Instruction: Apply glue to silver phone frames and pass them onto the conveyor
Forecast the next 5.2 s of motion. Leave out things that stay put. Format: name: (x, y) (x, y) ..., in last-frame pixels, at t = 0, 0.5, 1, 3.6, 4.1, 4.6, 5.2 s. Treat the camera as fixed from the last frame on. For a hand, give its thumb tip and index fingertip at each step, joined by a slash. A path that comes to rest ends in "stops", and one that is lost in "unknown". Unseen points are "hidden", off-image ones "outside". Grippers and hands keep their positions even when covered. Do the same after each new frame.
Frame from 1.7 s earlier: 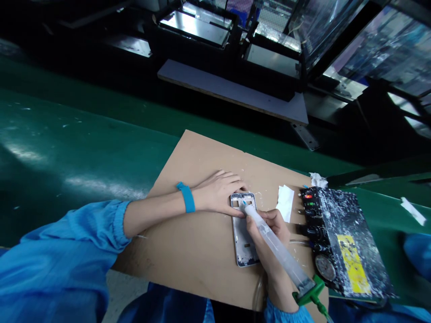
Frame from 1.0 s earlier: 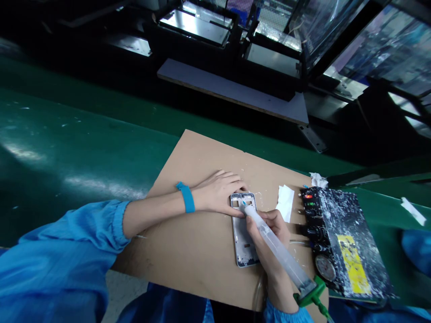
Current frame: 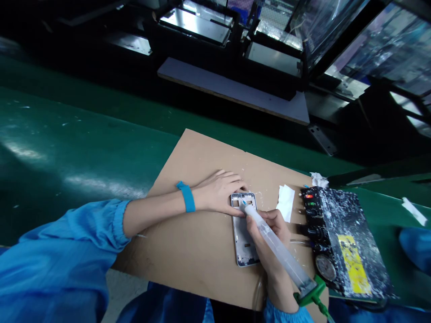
glue syringe with green cap: (278, 251) (278, 251) (276, 250) hidden hidden hidden (287, 256)

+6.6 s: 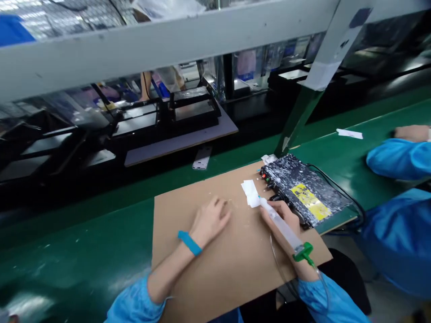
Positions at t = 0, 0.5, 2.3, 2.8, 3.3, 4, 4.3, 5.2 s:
glue syringe with green cap: (284, 230) (285, 237) hidden hidden hidden (276, 232) (254, 229) (251, 231)
silver phone frame: hidden hidden (81, 212) (127, 206) (172, 200) (229, 234) (234, 243) (233, 243)
left hand: (226, 211)/(225, 205) (249, 217)/(251, 202) (97, 217)/(80, 216) unknown

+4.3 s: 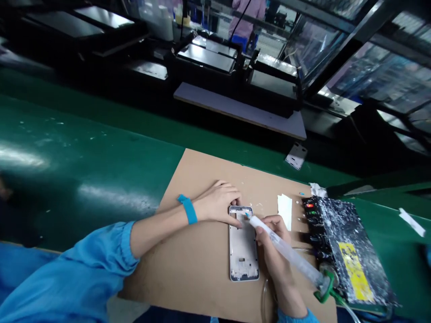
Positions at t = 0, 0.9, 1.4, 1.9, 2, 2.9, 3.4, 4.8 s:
glue syringe with green cap: (290, 253) (281, 251) (281, 251) (283, 253) (282, 251) (284, 251) stops
right hand: (258, 224)/(264, 228) (248, 225)/(255, 226) (249, 225)/(255, 225) (249, 226)/(257, 227) (249, 226)/(257, 226) (250, 226)/(258, 226) stops

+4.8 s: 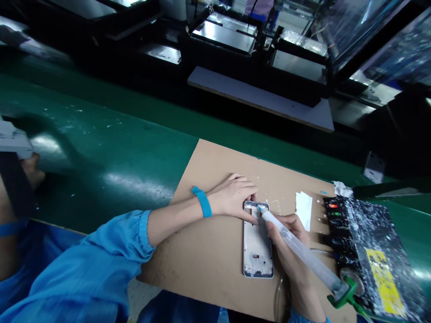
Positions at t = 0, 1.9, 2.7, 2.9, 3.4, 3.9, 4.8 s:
silver phone frame: (258, 240) (244, 240) stops

